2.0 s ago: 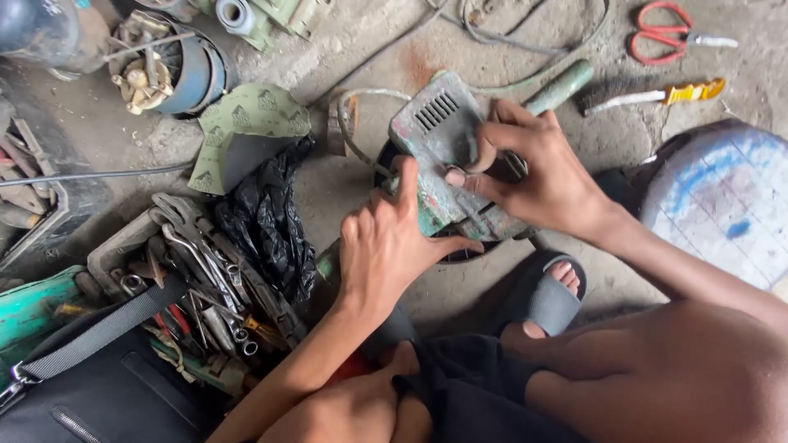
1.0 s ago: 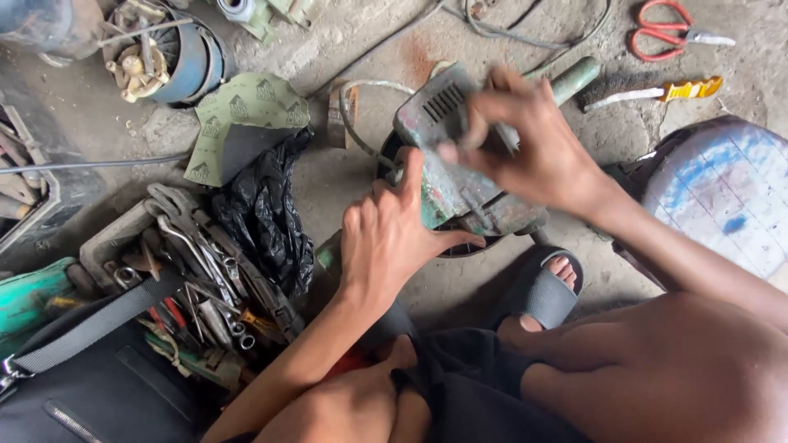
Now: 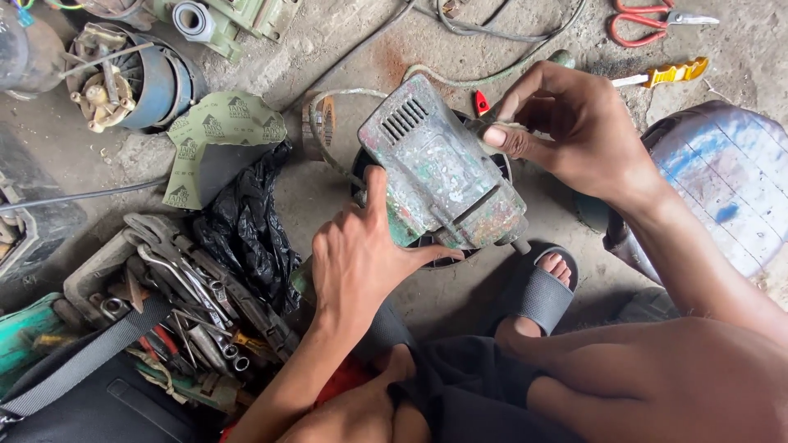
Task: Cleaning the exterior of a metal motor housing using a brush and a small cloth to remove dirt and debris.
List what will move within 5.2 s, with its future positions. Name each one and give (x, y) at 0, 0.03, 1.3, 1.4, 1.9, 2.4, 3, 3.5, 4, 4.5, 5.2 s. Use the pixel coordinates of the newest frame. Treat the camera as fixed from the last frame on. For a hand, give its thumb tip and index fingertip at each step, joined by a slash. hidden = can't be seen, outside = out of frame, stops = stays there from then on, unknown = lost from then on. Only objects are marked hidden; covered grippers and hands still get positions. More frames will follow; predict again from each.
small folded scrap of sandpaper: (495, 129) (495, 130) (495, 115) (507, 113) (438, 100) (453, 123) (421, 116) (407, 117) (394, 121) (383, 103) hidden
left hand: (463, 255)/(367, 179) (463, 255)/(367, 181) (461, 255)/(364, 182) (462, 254)/(364, 183) (458, 260)/(365, 179) (464, 259)/(366, 172) (466, 258)/(372, 168) (469, 254)/(376, 172) (467, 259)/(377, 166) (466, 250)/(379, 152) (466, 252)/(377, 153)
right hand: (492, 141)/(505, 123) (490, 143)/(502, 127) (499, 120)/(510, 100) (508, 117)/(519, 106) (428, 110)/(460, 108) (442, 133)/(463, 123) (413, 122)/(453, 117) (400, 127)/(435, 125) (386, 126)/(419, 123) (381, 105)/(409, 104) (399, 131)/(410, 115)

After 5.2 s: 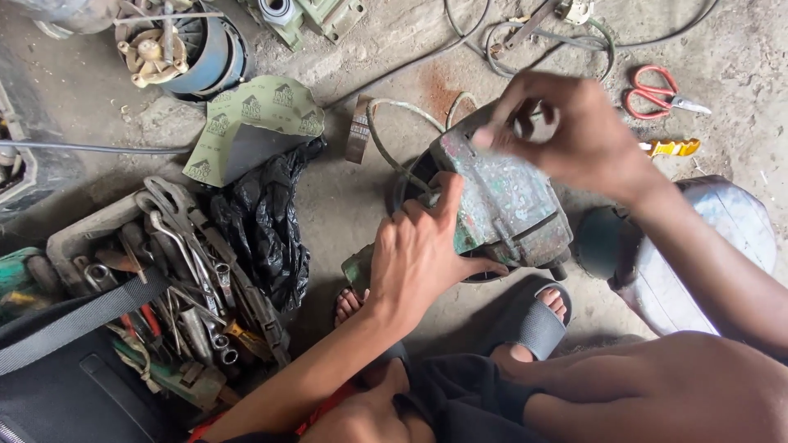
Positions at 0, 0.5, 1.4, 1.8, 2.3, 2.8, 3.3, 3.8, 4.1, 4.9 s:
small folded scrap of sandpaper: hidden hidden hidden hidden (533, 194) (525, 198) (516, 182) (525, 209) (522, 199) (521, 208)
worn green-grey electric drill (metal motor housing): (497, 197) (496, 198) (495, 196) (500, 196) (490, 193) (491, 193) (496, 200) (494, 207) (487, 215) (486, 215)
left hand: (508, 273)/(443, 164) (503, 270)/(441, 167) (509, 274)/(437, 172) (509, 278)/(437, 173) (505, 275)/(430, 178) (506, 274)/(434, 174) (506, 281)/(437, 181) (506, 286)/(437, 192) (504, 292)/(432, 195) (499, 295)/(432, 194)
right hand: (480, 148)/(496, 135) (435, 132)/(470, 124) (510, 171)/(550, 174) (525, 141)/(561, 152) (533, 207)/(543, 187) (535, 211)/(529, 181) (511, 190)/(520, 170) (531, 218)/(529, 203) (522, 213)/(525, 192) (520, 223)/(516, 204)

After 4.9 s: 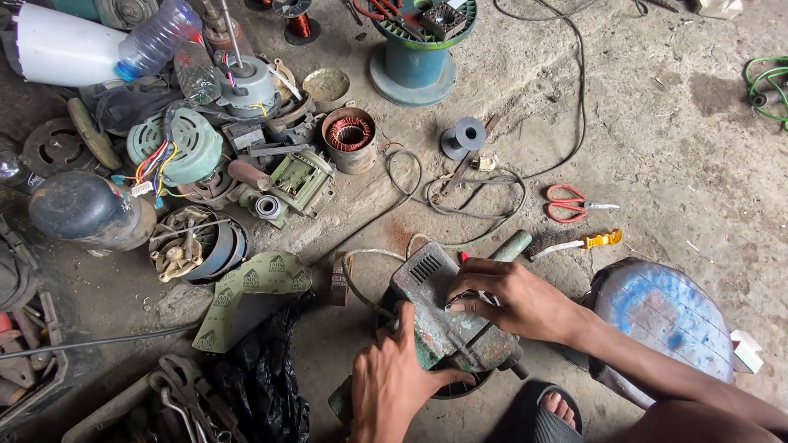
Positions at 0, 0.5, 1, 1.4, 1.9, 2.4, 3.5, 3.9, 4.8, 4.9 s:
small folded scrap of sandpaper: (458, 302) (458, 310) (464, 318) (460, 318) (470, 297) (472, 299) (516, 308) (530, 311) stops
paintbrush with red-tipped wooden handle: (465, 258) (465, 258) (465, 258) (465, 258) (465, 258) (465, 258) (465, 258) (484, 261) (440, 307) (423, 298)
left hand: (473, 382)/(397, 305) (471, 383)/(396, 307) (474, 383)/(396, 307) (472, 380)/(394, 304) (472, 382)/(394, 307) (473, 381)/(391, 305) (322, 344)/(313, 332) (369, 366)/(366, 340) (422, 381)/(380, 353) (422, 381)/(379, 351)
right hand: (458, 313)/(451, 299) (464, 312)/(463, 299) (464, 309)/(451, 301) (464, 318)/(447, 299) (468, 313)/(457, 291) (479, 309)/(466, 305) (570, 242)/(569, 228) (466, 283)/(480, 257) (426, 329)/(433, 295) (409, 313)/(412, 280)

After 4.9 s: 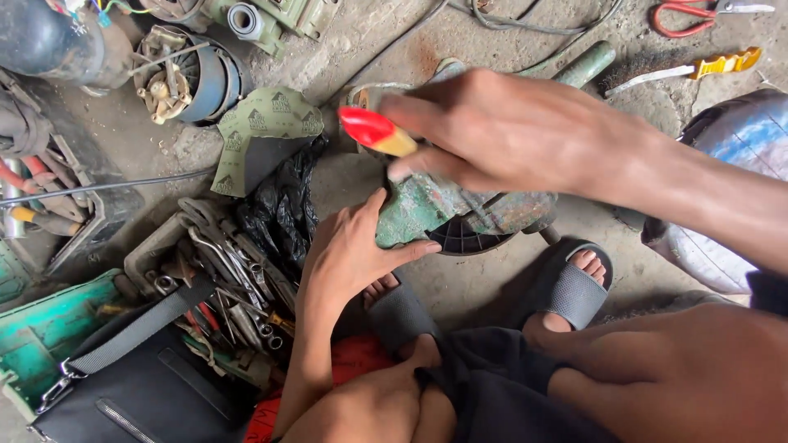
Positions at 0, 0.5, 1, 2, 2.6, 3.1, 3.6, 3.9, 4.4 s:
paintbrush with red-tipped wooden handle: (399, 143) (473, 108) (409, 17) (535, 41) (502, 36) (570, 54) (474, 6) (513, 30) (457, 8)
worn green-grey electric drill (metal motor housing): (458, 178) (468, 161) (465, 157) (461, 153) (457, 153) (459, 155) (457, 156) (458, 158) (464, 155)
left hand: (433, 247)/(387, 212) (433, 250)/(386, 218) (429, 248)/(382, 214) (429, 247)/(378, 225) (429, 246)/(375, 224) (428, 249)/(379, 223) (427, 249)/(376, 224) (427, 248)/(377, 221) (432, 246)/(379, 210)
right hand: (405, 168)/(411, 122) (479, 150)/(483, 109) (409, 40)/(413, 25) (558, 1)/(562, 36) (515, 7)/(509, 20) (583, 45)/(581, 62) outside (537, 5)/(524, 10) (473, 20)/(475, 12)

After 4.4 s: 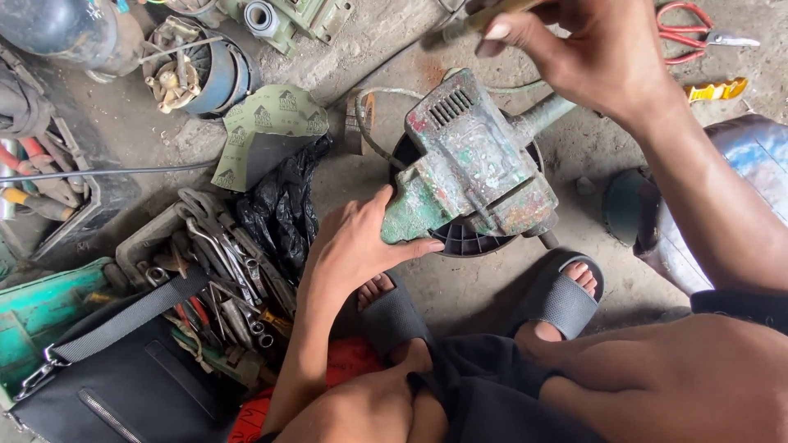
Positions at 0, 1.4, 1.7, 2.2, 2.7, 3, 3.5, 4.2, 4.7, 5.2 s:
paintbrush with red-tipped wooden handle: (483, 17) (435, 150) (437, 149) (503, 115) (507, 96) (570, 170) (581, 112) (605, 129) (615, 108) (660, 87)
worn green-grey electric drill (metal motor housing): (472, 162) (474, 167) (471, 164) (473, 167) (473, 166) (473, 164) (473, 163) (488, 175) stops
left hand: (439, 247)/(387, 211) (443, 257)/(394, 214) (442, 255)/(396, 213) (441, 253)/(391, 213) (442, 255)/(390, 215) (442, 253)/(392, 217) (439, 253)/(385, 224) (456, 239)/(387, 154) (512, 261)/(472, 138) (509, 261)/(472, 139)
right hand: (494, 30)/(496, 24) (426, 191)/(429, 172) (429, 184)/(430, 161) (489, 153)/(493, 126) (483, 133)/(494, 116) (566, 198)/(554, 181) (575, 140)/(566, 115) (574, 166)/(570, 145) (609, 139)/(604, 119) (657, 102)/(656, 76)

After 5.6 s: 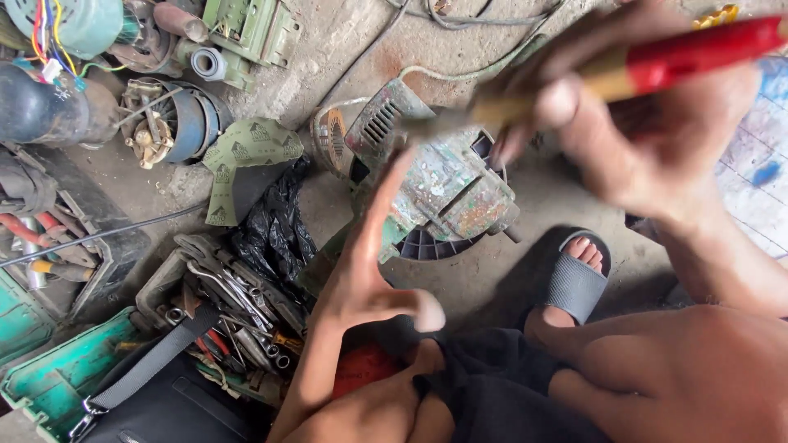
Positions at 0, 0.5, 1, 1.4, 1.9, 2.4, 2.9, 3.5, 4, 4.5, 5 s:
paintbrush with red-tipped wooden handle: (591, 86) (506, 84) (468, 84) (423, 149) (438, 211) (482, 175) (495, 134) (497, 131) (469, 162) (443, 151) (441, 157)
left hand: (425, 306)/(406, 165) (233, 250)/(373, 139) (200, 232)/(352, 124) (308, 168)/(397, 127) (346, 198)/(421, 167) (351, 222)/(412, 159) (338, 234)/(391, 158) (316, 243)/(381, 163) (317, 215)/(321, 184) (326, 219)/(325, 190) (330, 222)/(334, 193)
right hand: (520, 112)/(534, 84) (472, 95)/(478, 87) (451, 92)/(453, 84) (413, 188)/(415, 161) (432, 218)/(431, 204) (466, 202)/(465, 181) (472, 151)/(482, 133) (483, 144)/(492, 126) (464, 180)/(469, 172) (443, 177)/(441, 166) (439, 175)/(445, 167)

